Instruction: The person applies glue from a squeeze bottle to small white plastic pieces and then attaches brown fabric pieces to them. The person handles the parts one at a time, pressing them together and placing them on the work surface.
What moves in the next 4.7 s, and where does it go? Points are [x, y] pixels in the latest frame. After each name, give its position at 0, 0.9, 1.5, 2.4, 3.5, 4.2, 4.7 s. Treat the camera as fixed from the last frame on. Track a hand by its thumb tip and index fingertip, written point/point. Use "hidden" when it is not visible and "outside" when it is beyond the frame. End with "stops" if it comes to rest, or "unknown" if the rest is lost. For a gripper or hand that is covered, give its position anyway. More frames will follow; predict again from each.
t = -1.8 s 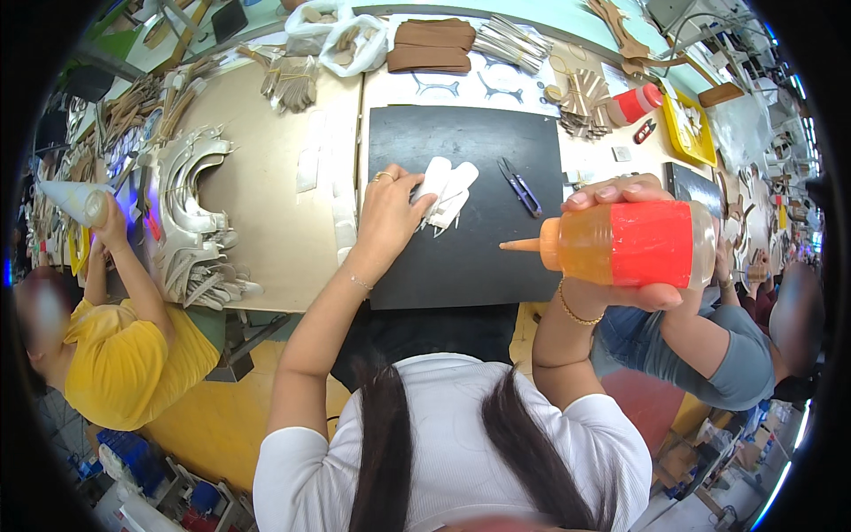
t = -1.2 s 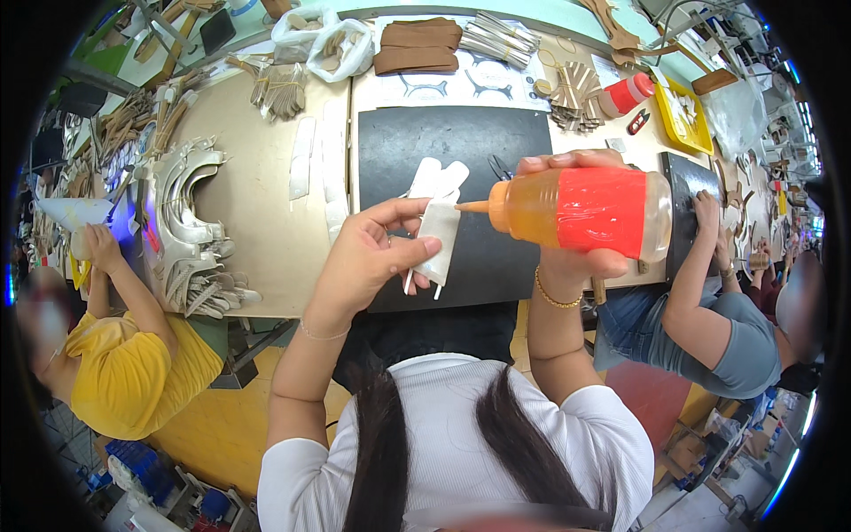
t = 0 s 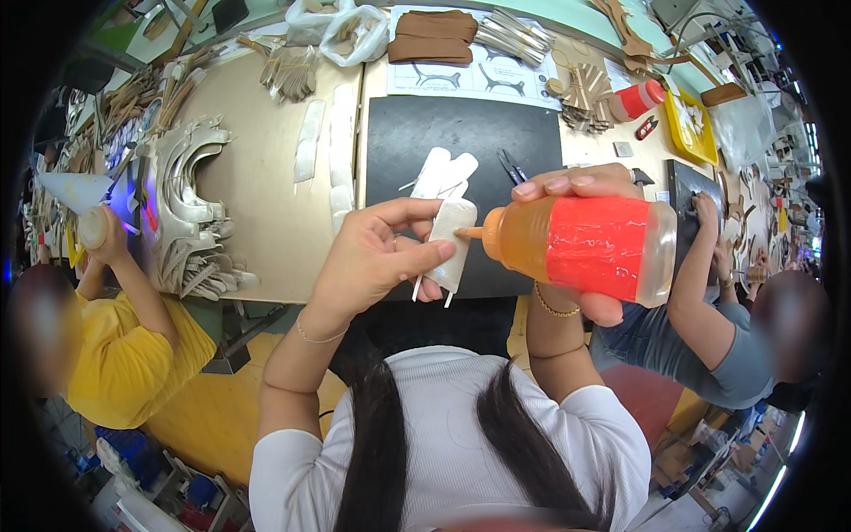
glue squeeze bottle with red label: [578, 243] [618, 236] [607, 232] [593, 218] [573, 246] [638, 237] [627, 240]
small white plastic piece: [449, 243] [304, 192] [301, 179] stops
small white plastic piece: hidden hidden hidden [451, 234] [455, 240] [315, 210] [303, 202]
left hand: [449, 248]/[448, 212] [305, 189]/[298, 186] [403, 184]/[389, 168] [448, 248]/[446, 210] [451, 253]/[450, 217] [316, 210]/[308, 205] [301, 206]/[281, 215]
right hand: [595, 372]/[573, 185] [680, 326]/[629, 173] [664, 331]/[608, 180] [607, 335]/[601, 162] [581, 357]/[561, 179] [693, 323]/[647, 181] [686, 326]/[632, 182]

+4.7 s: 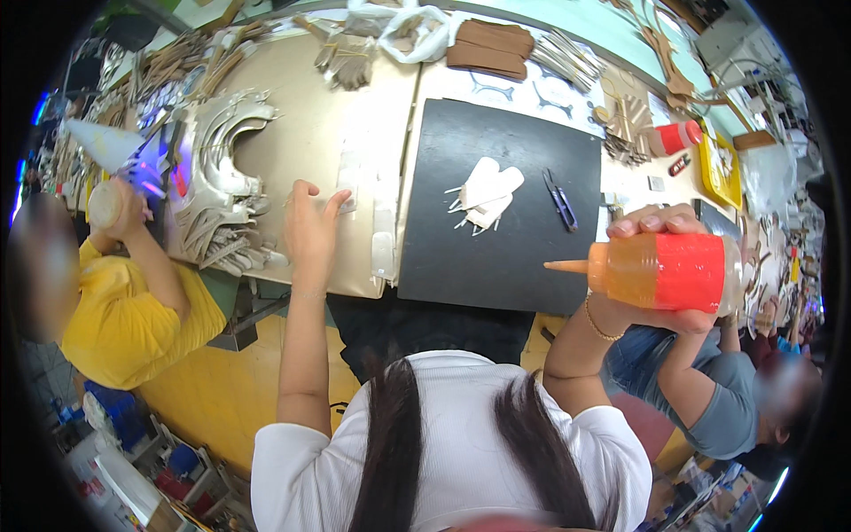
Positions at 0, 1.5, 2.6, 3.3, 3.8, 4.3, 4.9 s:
glue squeeze bottle with red label: [662, 271] [623, 235] [645, 271] [678, 260] [674, 260] [664, 244] [631, 235]
small white plastic piece: hidden [504, 253] [494, 249] [347, 219] [345, 209] stops
small white plastic piece: hidden hidden hidden hidden hidden [497, 199] [517, 243]
left hand: [342, 194]/[321, 200] [492, 266]/[499, 223] [484, 259]/[492, 229] [342, 221]/[336, 214] [438, 200]/[429, 184] [487, 208]/[482, 188] [503, 258]/[503, 215]
right hand: [703, 355]/[674, 219] [646, 303]/[618, 173] [668, 375]/[654, 208] [725, 328]/[694, 210] [723, 336]/[688, 210] [703, 317]/[666, 191] [648, 309]/[627, 171]

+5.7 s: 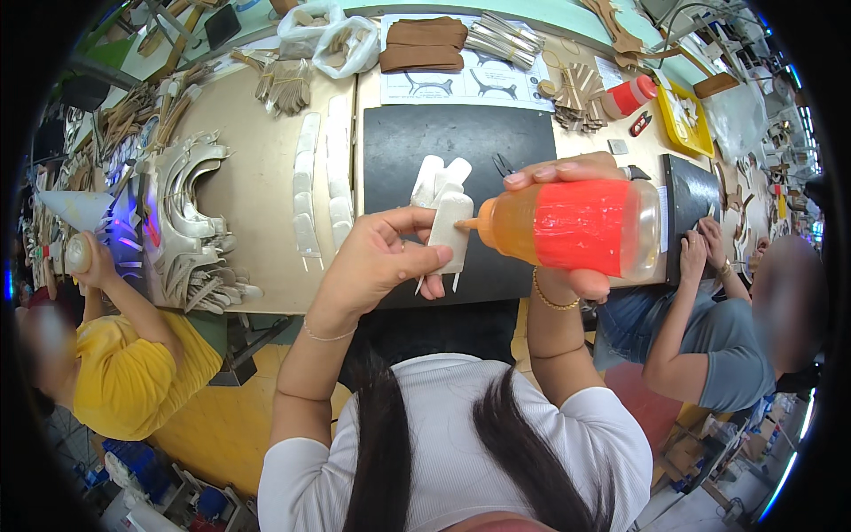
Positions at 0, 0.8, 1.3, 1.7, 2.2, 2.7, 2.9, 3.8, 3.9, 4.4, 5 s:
glue squeeze bottle with red label: [568, 226] [624, 219] [618, 213] [623, 227] [611, 218] [593, 225] [608, 231] [585, 241] [621, 247] [567, 174] [568, 183]
small white plastic piece: [449, 233] [312, 258] stops
small white plastic piece: hidden hidden hidden [439, 201] [475, 230] [508, 271] [502, 267] [471, 261] [457, 253] [371, 246] [355, 255]
left hand: [450, 253]/[453, 226] [321, 266]/[316, 256] [303, 269]/[285, 267] [439, 218]/[431, 196] [459, 242]/[459, 220] [471, 274]/[474, 235] [468, 269]/[472, 233] [464, 265]/[471, 239] [452, 264]/[459, 239] [375, 251]/[375, 239] [355, 261]/[358, 252]
right hand: [593, 332]/[554, 162] [685, 301]/[627, 160] [685, 298]/[624, 157] [674, 323]/[620, 171] [648, 296]/[599, 154] [611, 332]/[576, 157] [629, 347]/[596, 168] [592, 350]/[563, 179] [658, 339]/[620, 185] [617, 168]/[559, 150] [617, 178]/[559, 159]

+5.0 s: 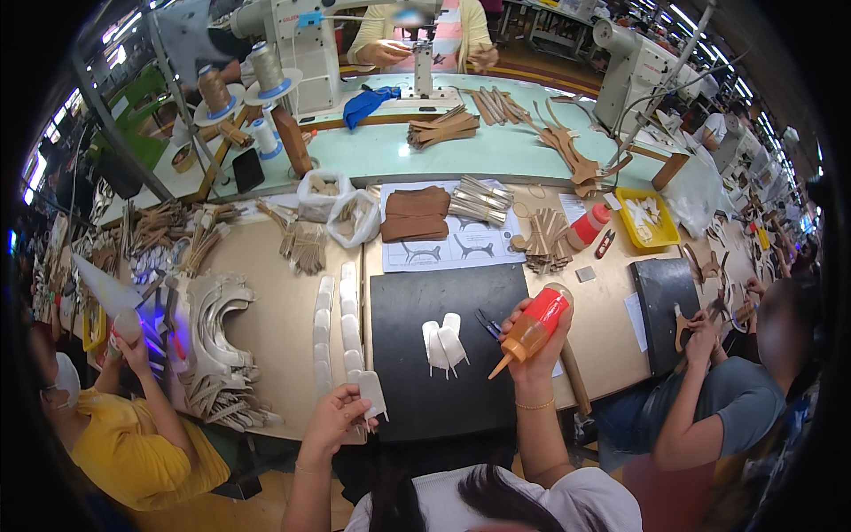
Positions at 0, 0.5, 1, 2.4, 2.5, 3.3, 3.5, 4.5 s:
glue squeeze bottle with red label: [536, 323] [538, 321] [541, 322] [553, 323] [549, 326] [504, 345] [528, 348] [511, 373]
small white plastic piece: [371, 395] [337, 420] [331, 417] [339, 422] stops
small white plastic piece: hidden hidden hidden [422, 359] [422, 361] [435, 382] [434, 380] [437, 387]
left hand: [366, 401]/[369, 393] [336, 427]/[339, 429] [332, 421]/[329, 428] [432, 358]/[433, 343] [432, 363]/[433, 345] [442, 391]/[442, 366] [440, 388]/[442, 364] [445, 395]/[449, 378]
right hand: [576, 309]/[527, 305] [579, 303]/[523, 302] [584, 304]/[527, 302] [598, 331]/[545, 288] [593, 340]/[541, 291] [499, 393]/[492, 306] [537, 400]/[514, 302] [522, 438]/[495, 332]

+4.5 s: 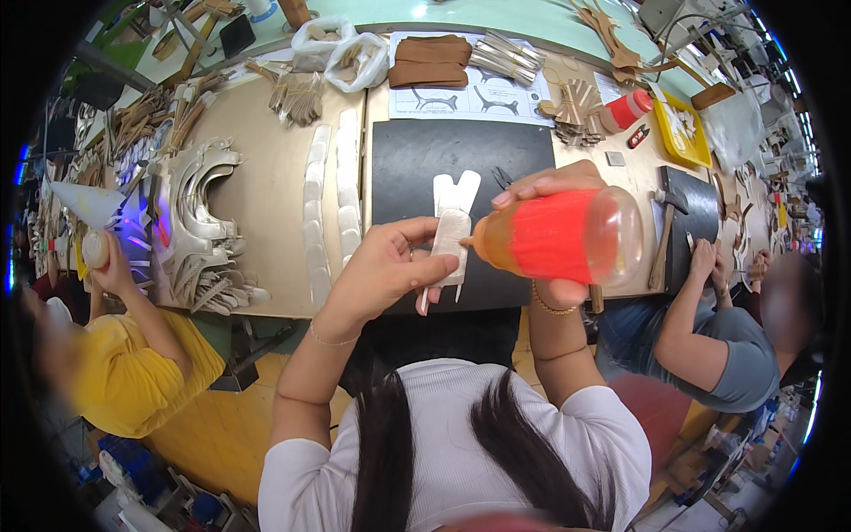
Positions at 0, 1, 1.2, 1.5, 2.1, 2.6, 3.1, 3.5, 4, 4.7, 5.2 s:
glue squeeze bottle with red label: [555, 235] [603, 213] [600, 216] [605, 219] [639, 239] [589, 210] [488, 198] [480, 195] [525, 185] [596, 214] [528, 213]
small white plastic piece: [449, 247] [340, 307] [340, 297] [340, 295] [337, 290] [337, 290] hidden hidden hidden hidden hidden
small white plastic piece: hidden hidden hidden hidden [449, 203] [428, 217] [426, 220] [412, 258] [420, 241] [422, 236] [427, 240]
left hand: [458, 259]/[463, 239] [341, 313]/[336, 314] [341, 303]/[334, 309] [331, 303]/[318, 310] [454, 217]/[432, 201] [428, 225]/[423, 216] [427, 227]/[425, 223] [415, 261]/[414, 263] [430, 256]/[432, 234] [433, 252]/[437, 232] [437, 259]/[444, 232]
right hand: [563, 329]/[534, 180] [676, 268]/[597, 160] [672, 270]/[591, 165] [677, 272]/[599, 167] [692, 304]/[637, 193] [636, 250]/[580, 165] [527, 168]/[477, 179] [516, 168]/[468, 179] [557, 239]/[512, 138] [642, 304]/[580, 158] [548, 301]/[506, 165]

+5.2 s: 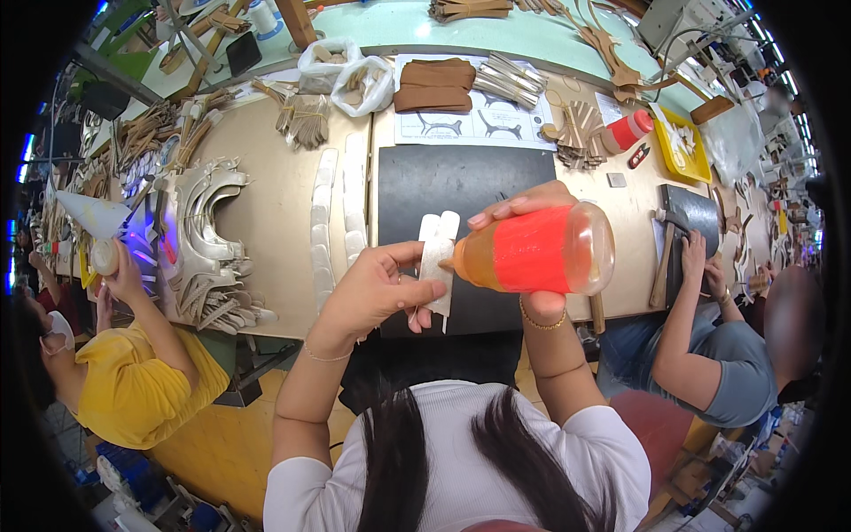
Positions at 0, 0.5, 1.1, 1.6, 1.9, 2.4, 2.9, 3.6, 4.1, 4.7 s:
glue squeeze bottle with red label: [532, 249] [612, 236] [625, 244] [617, 246] [600, 236] [580, 244] [618, 264] [562, 267] [622, 267] [607, 258]
small white plastic piece: [436, 277] [435, 266] [391, 167] stops
small white plastic piece: [448, 227] [448, 227] [448, 227] [451, 234] [465, 244] [473, 275] [467, 275] [463, 274] [395, 209] [391, 189]
left hand: [444, 288]/[449, 260] [440, 275]/[445, 253] [386, 173]/[367, 158] [448, 239]/[434, 227] [465, 251]/[460, 231] [472, 281]/[473, 248] [466, 279]/[470, 250] [467, 280]/[470, 252] [400, 213]/[393, 202] [430, 238]/[410, 224]
right hand: [549, 333]/[511, 199] [670, 313]/[600, 188] [687, 297]/[619, 201] [679, 299]/[608, 205] [650, 290]/[591, 186] [601, 314]/[568, 182] [656, 354]/[613, 205] [563, 352]/[545, 205] [660, 363]/[625, 216] [651, 347]/[606, 212]

